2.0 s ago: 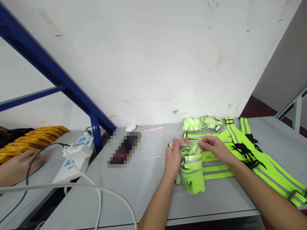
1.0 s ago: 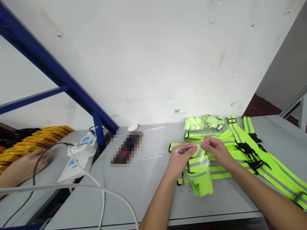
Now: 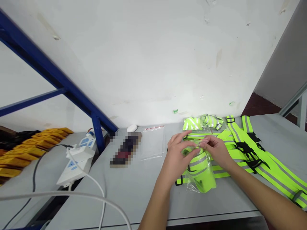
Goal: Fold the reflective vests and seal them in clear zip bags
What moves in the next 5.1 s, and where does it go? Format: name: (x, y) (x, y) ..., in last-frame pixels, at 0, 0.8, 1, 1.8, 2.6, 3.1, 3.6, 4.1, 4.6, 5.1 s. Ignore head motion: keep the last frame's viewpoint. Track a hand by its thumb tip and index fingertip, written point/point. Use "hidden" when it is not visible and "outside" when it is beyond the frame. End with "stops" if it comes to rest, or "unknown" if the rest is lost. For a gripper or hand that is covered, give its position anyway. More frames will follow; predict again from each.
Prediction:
left hand: (198, 149)/(199, 149) (196, 144)/(194, 151) (196, 144)/(194, 148) (196, 147)/(195, 145) (186, 140)/(186, 143) (192, 150)/(196, 144) (194, 153)/(198, 145) (193, 151)/(194, 149) (193, 150)/(193, 148) (190, 146)/(190, 147)
right hand: (199, 143)/(204, 146) (198, 142)/(202, 147) (199, 143)/(202, 147) (196, 147)/(198, 150) (199, 141)/(200, 143) (197, 145)/(198, 148) (195, 149)/(197, 151) (196, 148)/(203, 152) (201, 145)/(206, 147) (202, 144)/(208, 147)

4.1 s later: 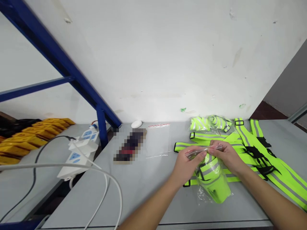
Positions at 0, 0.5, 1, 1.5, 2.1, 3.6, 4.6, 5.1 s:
left hand: (207, 152)/(206, 151) (206, 151)/(204, 149) (203, 147)/(202, 148) (203, 149)/(203, 149) (201, 148)/(200, 149) (204, 153)/(204, 153) (209, 154)/(209, 155) (209, 154)/(208, 155)
right hand: (208, 150)/(214, 154) (214, 146)/(218, 149) (215, 145)/(220, 149) (214, 147)/(218, 152) (215, 145)/(220, 149) (213, 152)/(218, 156) (211, 154)/(214, 157) (210, 153)/(216, 157)

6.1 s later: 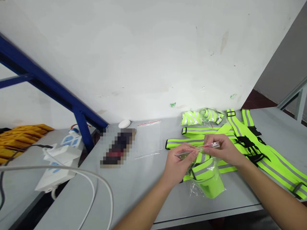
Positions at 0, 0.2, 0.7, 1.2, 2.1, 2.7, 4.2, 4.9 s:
clear zip bag with folded reflective vest: (206, 172) (206, 173) (207, 167) (208, 165) (207, 170) (206, 176) (184, 147) (189, 151)
left hand: (198, 151)/(198, 154) (198, 151)/(197, 152) (191, 146)/(190, 147) (191, 146)/(191, 146) (198, 150)/(197, 150) (196, 147)/(196, 152) (164, 134)/(164, 130) (193, 150)/(186, 134)
right hand: (203, 149)/(209, 152) (203, 149)/(208, 151) (206, 145)/(212, 147) (207, 144)/(213, 147) (202, 149)/(205, 150) (197, 151)/(198, 151) (189, 154)/(193, 130) (192, 173)/(187, 146)

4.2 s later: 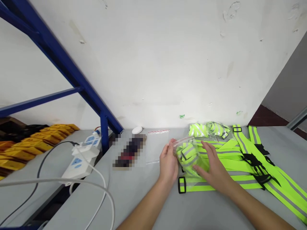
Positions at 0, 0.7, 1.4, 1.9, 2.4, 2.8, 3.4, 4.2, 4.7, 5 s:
clear zip bag with folded reflective vest: (190, 158) (194, 162) (195, 164) (184, 156) (176, 133) (176, 132) (176, 129) stops
neon reflective strap vest: (242, 178) (242, 178) (242, 178) (242, 178) (242, 178) (242, 178) (242, 178) (231, 172) stops
left hand: (173, 143)/(173, 139) (199, 161)/(193, 145) (193, 155)/(189, 143) (171, 145)/(174, 143) (170, 148)/(166, 136) (174, 149)/(168, 138) (200, 157)/(202, 152) (246, 156)/(256, 156) (250, 156)/(259, 154) (254, 158)/(263, 160)
right hand: (195, 164)/(200, 142) (197, 185)/(193, 157) (196, 165)/(195, 153) (188, 165)/(186, 140) (180, 134)/(176, 127) (177, 136)/(176, 126) (260, 184)/(258, 172) (263, 167)/(259, 173) (265, 161)/(262, 173) (267, 164)/(269, 177)

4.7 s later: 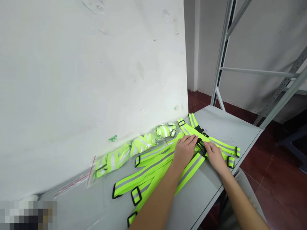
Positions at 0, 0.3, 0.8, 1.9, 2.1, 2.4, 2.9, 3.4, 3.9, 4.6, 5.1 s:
neon reflective strap vest: (185, 169) (185, 170) (186, 171) (187, 168) (187, 168) (187, 170) (185, 168) (183, 161) (185, 163) (196, 157) (196, 171)
left hand: (194, 143)/(199, 137) (197, 144)/(202, 141) (198, 146)/(203, 139) (190, 142)/(201, 137) (194, 144)/(203, 139) (199, 147)/(207, 142) (197, 147)/(204, 139) (185, 127)/(190, 121) (184, 118)/(184, 117) (189, 129)/(182, 126) (160, 134)/(152, 121)
right hand: (203, 142)/(206, 151) (205, 142)/(210, 151) (205, 144)/(210, 152) (208, 143)/(212, 152) (208, 143)/(212, 152) (209, 141)/(213, 152) (209, 148)/(211, 151) (224, 165)/(227, 157) (241, 162)/(241, 155) (252, 157)/(259, 163) (256, 144)/(260, 139)

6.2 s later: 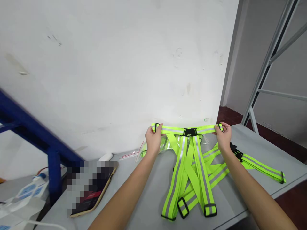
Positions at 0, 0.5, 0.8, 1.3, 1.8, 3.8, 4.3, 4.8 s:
neon reflective strap vest: (189, 163) (183, 167) (179, 170) (179, 171) (183, 170) (182, 171) (179, 180) (174, 170)
left hand: (163, 125)/(160, 126) (143, 132)/(140, 133) (143, 133)/(141, 136) (150, 131)/(147, 139) (172, 141)/(173, 134) (169, 156)/(165, 144) (173, 167)/(165, 148) unknown
right hand: (215, 125)/(222, 125) (201, 123)/(205, 118) (181, 129)/(180, 125) (171, 144)/(167, 145) (183, 139)/(180, 139) (180, 150)/(180, 143) (175, 164)/(175, 160) (166, 132)/(171, 132)

